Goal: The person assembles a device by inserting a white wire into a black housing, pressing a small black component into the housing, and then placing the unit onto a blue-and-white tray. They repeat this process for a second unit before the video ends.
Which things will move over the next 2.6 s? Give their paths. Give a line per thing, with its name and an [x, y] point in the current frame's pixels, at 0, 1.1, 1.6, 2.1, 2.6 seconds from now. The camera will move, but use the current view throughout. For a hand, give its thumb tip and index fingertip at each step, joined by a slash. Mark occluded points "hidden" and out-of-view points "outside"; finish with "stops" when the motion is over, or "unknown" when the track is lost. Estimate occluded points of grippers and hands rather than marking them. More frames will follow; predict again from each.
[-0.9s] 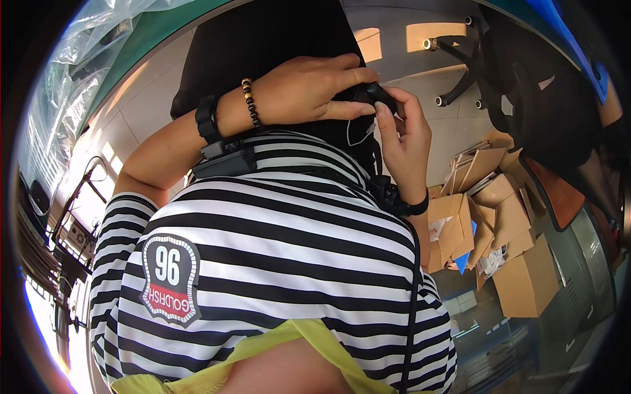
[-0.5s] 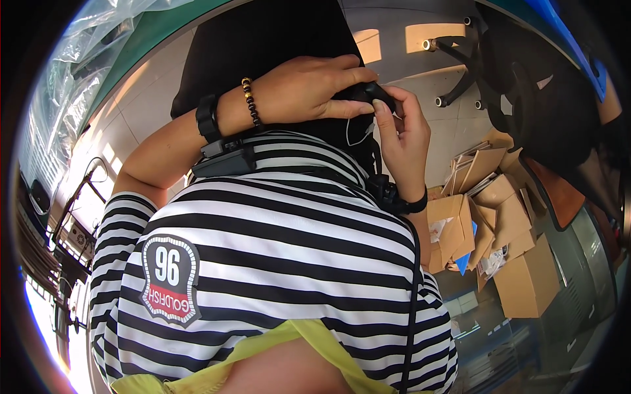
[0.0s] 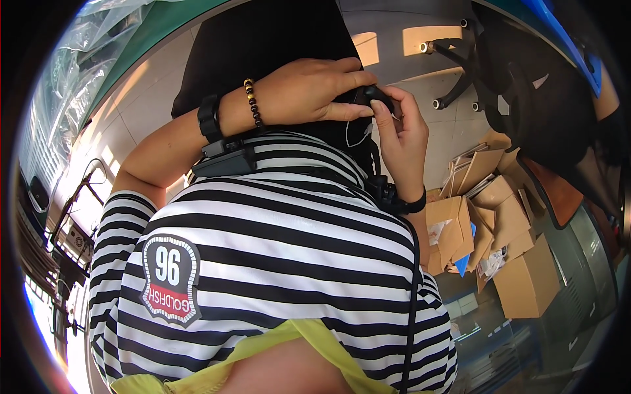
black housing with white wire: [368, 99] outside hidden hidden hidden
right hand: [375, 102]/[381, 89] [298, 101]/[307, 98] [274, 71]/[290, 82] [283, 71]/[297, 82] [278, 67]/[294, 80]

